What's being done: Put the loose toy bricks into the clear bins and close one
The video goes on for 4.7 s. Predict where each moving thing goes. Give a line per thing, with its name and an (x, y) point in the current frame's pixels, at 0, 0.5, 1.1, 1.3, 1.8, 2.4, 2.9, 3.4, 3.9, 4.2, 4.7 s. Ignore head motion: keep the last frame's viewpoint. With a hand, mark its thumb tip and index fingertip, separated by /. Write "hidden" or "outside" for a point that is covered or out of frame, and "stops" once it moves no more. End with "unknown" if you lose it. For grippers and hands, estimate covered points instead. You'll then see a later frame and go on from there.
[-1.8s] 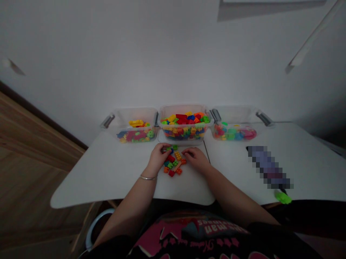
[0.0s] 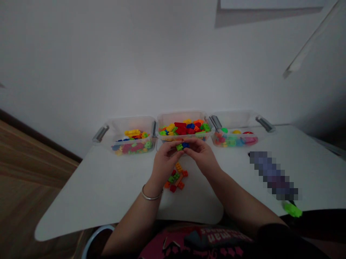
lime green square brick: (180, 147) (176, 146) (170, 144) (169, 143) (158, 124) hidden hidden hidden hidden hidden hidden
small blue brick: (185, 145) (191, 123) stops
small green brick: (175, 158) (175, 158) (175, 158) (175, 158) (175, 158) (175, 158) (175, 158) (171, 152) (166, 145) (163, 140) (161, 123)
left hand: (183, 151)/(181, 144) (178, 150)/(177, 143) (173, 147)/(170, 141) (172, 146)/(169, 139) (162, 127)/(158, 120) (163, 126)/(163, 121) (175, 158)/(178, 157) (174, 159)/(178, 156) (180, 161)/(184, 161) (163, 146)/(166, 144) (162, 125)/(164, 123)
right hand: (183, 149)/(183, 143) (190, 125)/(190, 122) (191, 142)/(187, 141) (186, 163)/(182, 157) (185, 163)/(181, 161) stops

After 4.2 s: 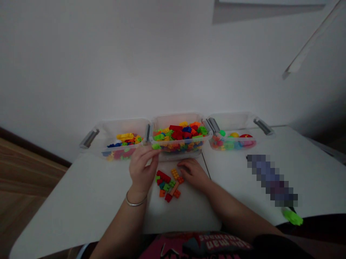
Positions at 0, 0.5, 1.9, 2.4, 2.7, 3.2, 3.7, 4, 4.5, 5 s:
small green brick: (156, 147) (154, 127) hidden hidden hidden hidden hidden hidden hidden hidden
yellow rectangular brick: (175, 174) (175, 174) (177, 177) (177, 173) (180, 176) (166, 126) (168, 131) stops
left hand: (156, 154)/(159, 152) (156, 130)/(158, 128) (175, 171)/(179, 170) (174, 171)/(178, 170) (177, 175)/(177, 172) (164, 129)/(161, 127) (164, 130)/(162, 126) (160, 135)/(161, 131) (161, 169)/(169, 168) (162, 170)/(166, 169)

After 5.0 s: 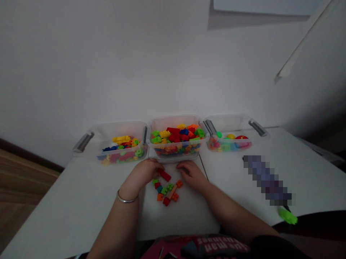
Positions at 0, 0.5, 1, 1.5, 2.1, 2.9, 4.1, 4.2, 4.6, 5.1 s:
long red brick: (164, 175) (170, 166) (139, 131) (157, 125) (161, 132) (161, 132) (161, 132) hidden hidden hidden
small orange brick: (179, 184) (179, 184) (179, 184) (179, 184) (179, 184) (179, 183) (162, 140) (163, 137) (163, 132) hidden
left hand: (160, 173)/(164, 172) (166, 171)/(168, 166) (141, 139)/(138, 134) (157, 129)/(153, 127) (154, 130)/(153, 122) (180, 182)/(181, 183) (162, 142)/(161, 137) (164, 139)/(161, 136) (165, 136)/(164, 133) (171, 164)/(172, 162)

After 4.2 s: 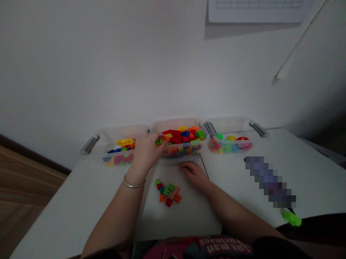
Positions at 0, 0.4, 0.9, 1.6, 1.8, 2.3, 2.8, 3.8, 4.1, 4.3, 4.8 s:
lime green studded brick: (171, 188) (171, 188) (171, 188) (173, 182) (174, 176) (173, 165) (156, 135) (157, 136) (157, 136) hidden hidden
small red brick: (160, 186) (160, 186) (160, 186) (160, 186) (160, 186) (160, 186) (160, 186) (160, 186) (157, 187) (158, 185) (163, 180)
red square brick: (169, 202) (169, 202) (169, 202) (169, 202) (169, 202) (169, 202) (169, 202) (169, 202) (169, 202) (168, 203) (173, 184)
small green brick: (167, 192) (167, 192) (167, 192) (167, 192) (167, 192) (167, 192) (167, 192) (167, 192) (167, 192) (169, 189) (174, 182)
small teal brick: (162, 190) (162, 190) (162, 190) (162, 190) (162, 190) (162, 190) (162, 190) (162, 190) (161, 192) (163, 187) (167, 178)
left hand: (166, 141)/(163, 138) (167, 138)/(166, 135) (172, 165)/(174, 163) (171, 185)/(175, 181) (171, 179)/(175, 176) (172, 166)/(174, 160) (157, 138)/(154, 131) (172, 176)/(175, 170) (160, 198)/(165, 181) (161, 192)/(165, 179) (168, 176)/(172, 169)
right hand: (184, 170)/(179, 168) (184, 170)/(179, 169) (183, 170)/(179, 169) (184, 170)/(179, 169) (184, 170)/(178, 169) (184, 170)/(178, 169) (183, 171)/(178, 170) (183, 171)/(178, 170) (175, 190)/(171, 182) (168, 209)/(162, 201) (173, 186)/(170, 181)

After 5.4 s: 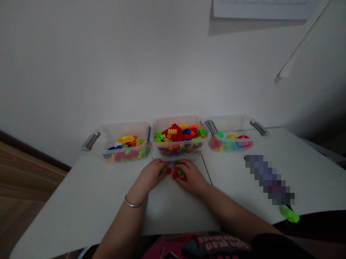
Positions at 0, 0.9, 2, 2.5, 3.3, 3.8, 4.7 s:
small green brick: (164, 170) (160, 127) hidden hidden hidden hidden hidden
red square brick: (175, 176) (175, 175) (176, 176) (181, 167) (201, 131) hidden hidden
thin pale orange brick: (175, 189) (175, 189) (175, 189) (175, 189) (175, 189) (175, 189) (185, 174)
left hand: (165, 172)/(170, 164) (163, 127)/(161, 125) (168, 170)/(172, 169) (172, 173)/(175, 172) (171, 172)/(173, 172) (171, 172)/(174, 168) (179, 174)/(181, 175)
right hand: (176, 179)/(174, 168) (177, 178)/(174, 169) (177, 179)/(173, 174) (183, 171)/(181, 163) (200, 134)/(198, 131) (198, 150)/(194, 145) (188, 174)/(186, 172)

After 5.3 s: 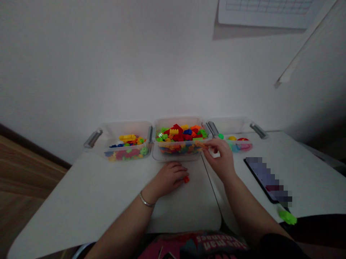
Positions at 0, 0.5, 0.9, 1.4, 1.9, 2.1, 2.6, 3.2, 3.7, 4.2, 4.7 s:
thin pale orange brick: (201, 145) (195, 129) (193, 129) hidden hidden hidden hidden hidden hidden hidden hidden
orange square brick: (187, 179) (187, 179) (184, 179) (182, 170) (184, 173) (188, 167) (196, 123) hidden hidden hidden hidden
small green brick: (179, 172) (179, 172) (179, 172) (179, 172) (179, 172) (179, 172) (179, 172) (177, 175) (178, 175) (183, 175) (189, 164)
left hand: (183, 181)/(189, 176) (183, 182)/(185, 179) (183, 181)/(185, 178) (181, 172)/(179, 169) (182, 176)/(182, 170) (178, 174)/(181, 168) (175, 175)/(178, 166) (174, 175)/(176, 167) (173, 175)/(176, 165) (176, 174)/(179, 168) (176, 174)/(178, 170)
right hand: (204, 149)/(204, 146) (194, 129)/(196, 128) (194, 129)/(193, 125) (185, 173)/(184, 168) (185, 176)/(183, 172) (189, 170)/(188, 166) (196, 125)/(197, 123) (188, 122)/(188, 120) (178, 176)/(177, 169) (184, 176)/(180, 171) (191, 165)/(188, 159)

